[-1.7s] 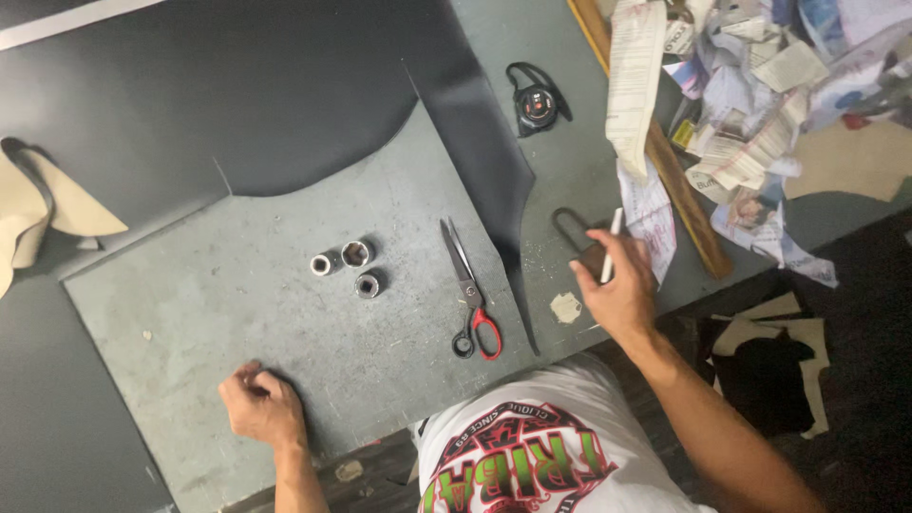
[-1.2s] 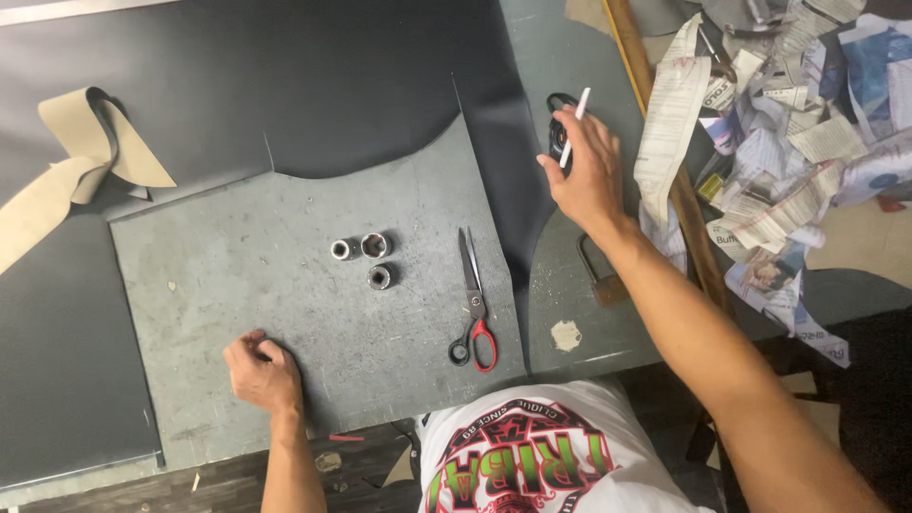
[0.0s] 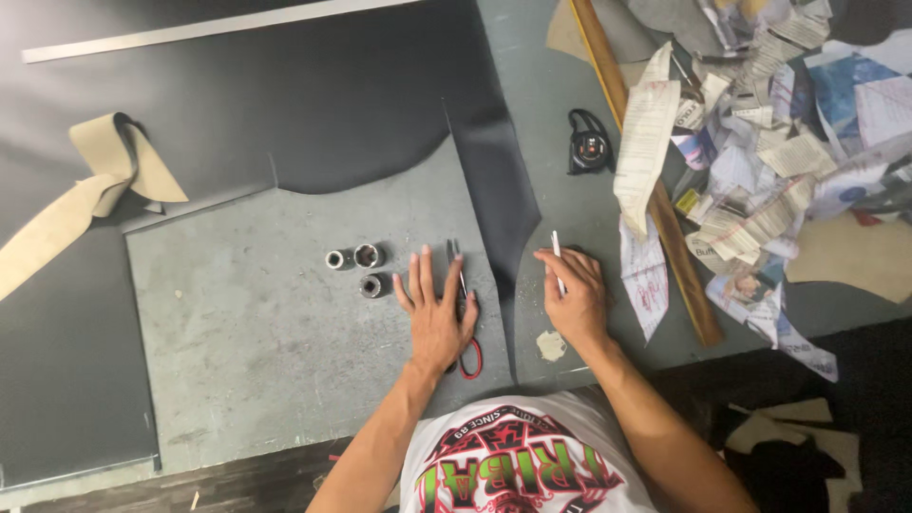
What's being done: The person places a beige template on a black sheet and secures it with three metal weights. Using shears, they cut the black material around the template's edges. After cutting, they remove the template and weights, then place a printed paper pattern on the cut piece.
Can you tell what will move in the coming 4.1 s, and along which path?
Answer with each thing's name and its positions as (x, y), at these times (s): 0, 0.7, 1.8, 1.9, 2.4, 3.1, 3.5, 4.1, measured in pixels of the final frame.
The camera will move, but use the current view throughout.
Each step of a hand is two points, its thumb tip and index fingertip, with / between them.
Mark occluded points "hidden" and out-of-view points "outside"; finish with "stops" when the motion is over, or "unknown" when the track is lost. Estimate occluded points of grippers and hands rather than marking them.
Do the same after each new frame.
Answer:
white marking pen: (559, 262) (554, 264) (560, 266) (562, 262) (558, 259) (509, 285) (534, 249) (586, 193)
red and black handled shears: (463, 306) (374, 277) (371, 280) (371, 277) (367, 278) (359, 286) (356, 290) (366, 278)
large metal socket weight: (369, 255) (348, 258) (351, 264) (351, 262) (348, 261) hidden hidden hidden
left hand: (468, 291)/(458, 253) (380, 267)/(362, 245) (377, 265)/(345, 248) (376, 265)/(346, 248) (373, 266)/(345, 250) (368, 270)/(339, 255) (369, 270)/(340, 254) (375, 263)/(346, 247)
right hand: (549, 266)/(539, 250) (544, 272)/(534, 257) (552, 272)/(541, 257) (553, 270)/(541, 256) (545, 269)/(537, 253) (500, 296)/(489, 278) (521, 266)/(513, 246) (567, 218)/(566, 197)

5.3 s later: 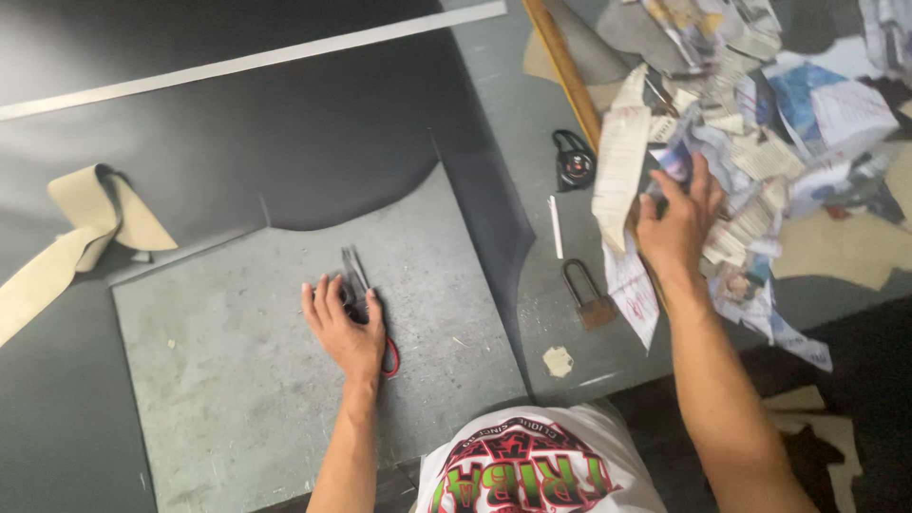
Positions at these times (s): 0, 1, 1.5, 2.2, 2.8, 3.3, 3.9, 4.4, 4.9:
red and black handled shears: (365, 306) (321, 340) stops
large metal socket weight: hidden (260, 380) (260, 380) (284, 405) (337, 349) (259, 394) stops
curved printed paper pattern with blue end: (680, 154) (382, 377) (322, 410) (154, 461) (141, 486) (116, 493) (111, 490) (119, 485) (122, 487)
left hand: (369, 294)/(338, 280) (400, 383)/(377, 330) (316, 388)/(302, 371) (151, 467)/(80, 493) (155, 474)/(98, 474) (148, 478)/(78, 476) (141, 480)/(77, 475) (138, 479)/(85, 472) (114, 486)/(85, 474)
right hand: (645, 201)/(656, 175) (412, 369)/(401, 325) (362, 390)/(347, 353) (358, 373)/(337, 352) (374, 322)/(376, 305) (213, 494)/(201, 461) (222, 494)/(211, 452) (237, 479)/(231, 437) (236, 477)/(232, 436)

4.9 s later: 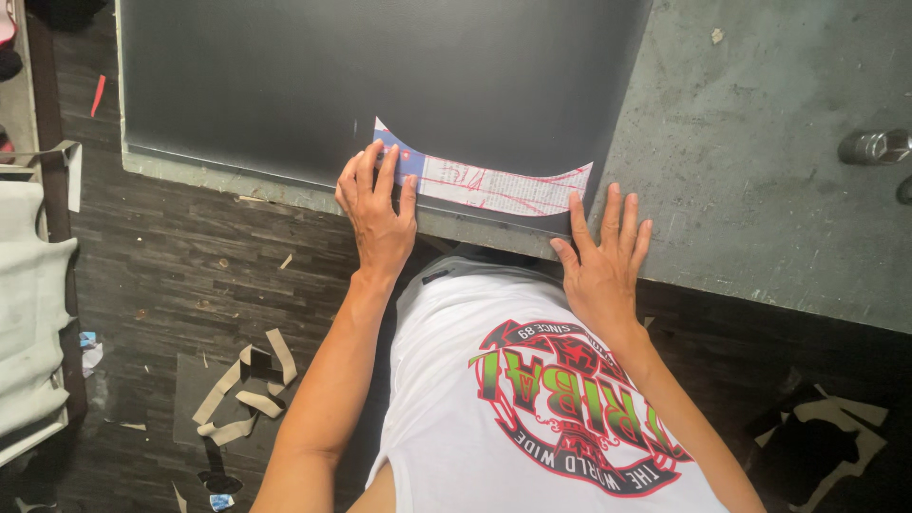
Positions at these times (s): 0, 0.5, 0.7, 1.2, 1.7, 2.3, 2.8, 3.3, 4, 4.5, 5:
curved printed paper pattern with blue end: (482, 185) (467, 192) (450, 195) (454, 196) (461, 196) (486, 206) (479, 197) (480, 196) (464, 211) (463, 212) (490, 201)
left hand: (414, 180)/(395, 150) (446, 189)/(439, 156) (506, 213)/(510, 189) (522, 208)/(538, 186) (519, 202)/(579, 182) (485, 204)/(498, 182) (423, 189)/(409, 167) (423, 190)/(408, 166) (410, 211)/(398, 186) (410, 210)/(398, 186) (418, 190)/(415, 169)
right hand: (556, 242)/(573, 195) (542, 244)/(561, 198) (537, 247)/(552, 200) (546, 243)/(561, 199) (635, 218)/(637, 209) (573, 213)/(607, 213) (569, 211)/(604, 213) (575, 210)/(585, 186) (561, 223)/(562, 202) (559, 223)/(564, 202) (585, 217)/(594, 196)

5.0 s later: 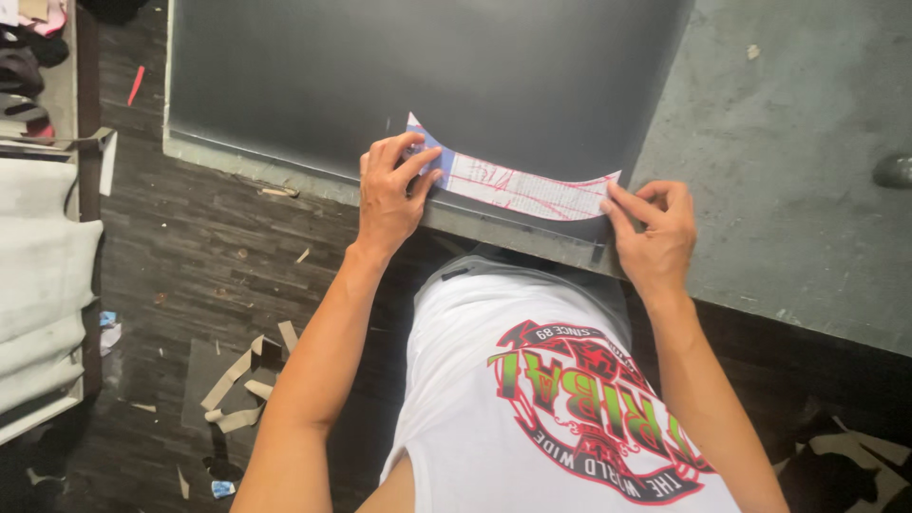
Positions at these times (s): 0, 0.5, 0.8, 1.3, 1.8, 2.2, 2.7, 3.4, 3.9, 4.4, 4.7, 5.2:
left hand: (438, 173)/(437, 151) (426, 169)/(433, 152) (421, 166)/(427, 144) (426, 169)/(430, 146) (441, 173)/(426, 148) (441, 173)/(425, 148) (439, 174)/(420, 139) (438, 173)/(414, 135) (436, 170)/(421, 152) (374, 153)/(413, 137) (378, 153)/(416, 139) (389, 156)/(417, 146)
right hand: (603, 207)/(612, 186) (603, 210)/(611, 186) (606, 208)/(614, 186) (603, 207)/(615, 185) (620, 209)/(618, 182) (641, 201)/(620, 177) (583, 206)/(615, 179) (584, 209)/(595, 198) stops

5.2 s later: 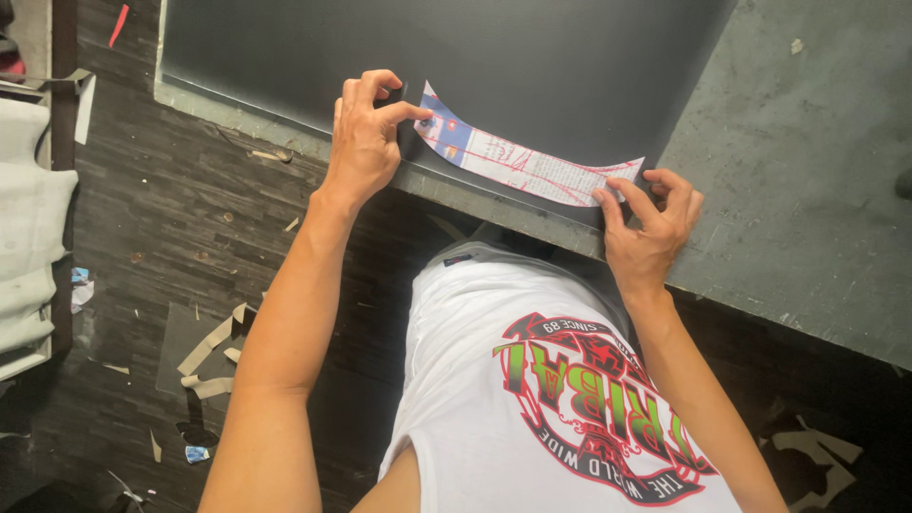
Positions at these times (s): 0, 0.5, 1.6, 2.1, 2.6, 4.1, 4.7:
large metal socket weight: (910, 178) (910, 178) (910, 178) (910, 178) (910, 178) (910, 178) (859, 154)
curved printed paper pattern with blue end: (523, 165) (516, 160) (516, 162) (519, 163) (515, 163) (530, 154) (525, 146)
left hand: (394, 123)/(426, 115) (439, 139)/(420, 116) (439, 144)/(421, 121) (439, 144)/(422, 122) (438, 145)/(420, 122) (516, 197)/(446, 149) (511, 184)/(446, 135)
right hand: (597, 195)/(610, 184) (592, 192)/(608, 177) (595, 193)/(611, 176) (592, 193)/(650, 165) (590, 191)/(645, 163) (659, 177)/(695, 148) (804, 153)/(852, 126)

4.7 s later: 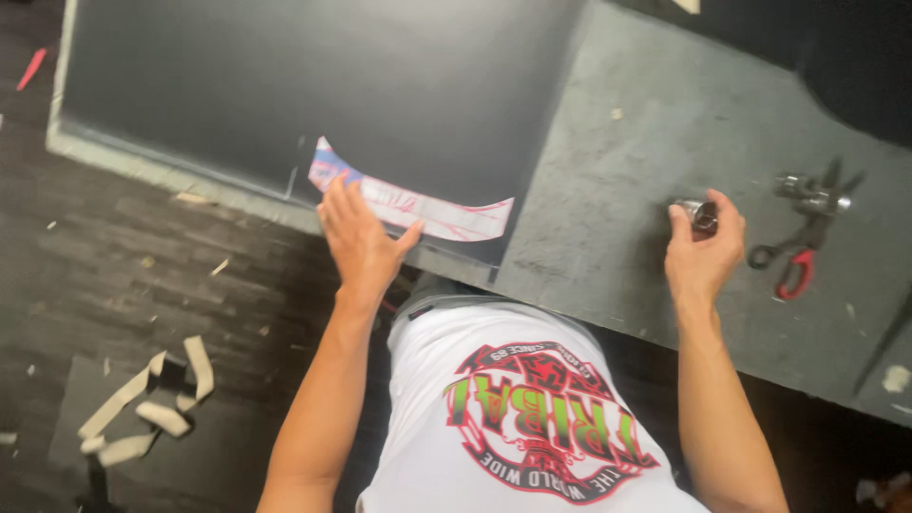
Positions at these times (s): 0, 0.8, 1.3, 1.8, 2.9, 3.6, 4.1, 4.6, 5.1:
large metal socket weight: (697, 215) (466, 244) stops
curved printed paper pattern with blue end: (408, 207) (424, 200) (463, 203) (474, 214) (296, 192) stops
left hand: (419, 227)/(353, 182) (394, 210)/(354, 183) (368, 216)/(372, 197) (355, 224)/(369, 196) (326, 214)/(334, 182) (498, 258)/(526, 239) (507, 212)/(520, 185) (462, 228)/(474, 203) (478, 219)/(489, 192)
right hand: (664, 209)/(698, 189) (696, 212)/(734, 184) (812, 219)/(832, 220) (777, 190)/(797, 177) (596, 180)/(599, 155) (911, 248)/outside outside outside outside

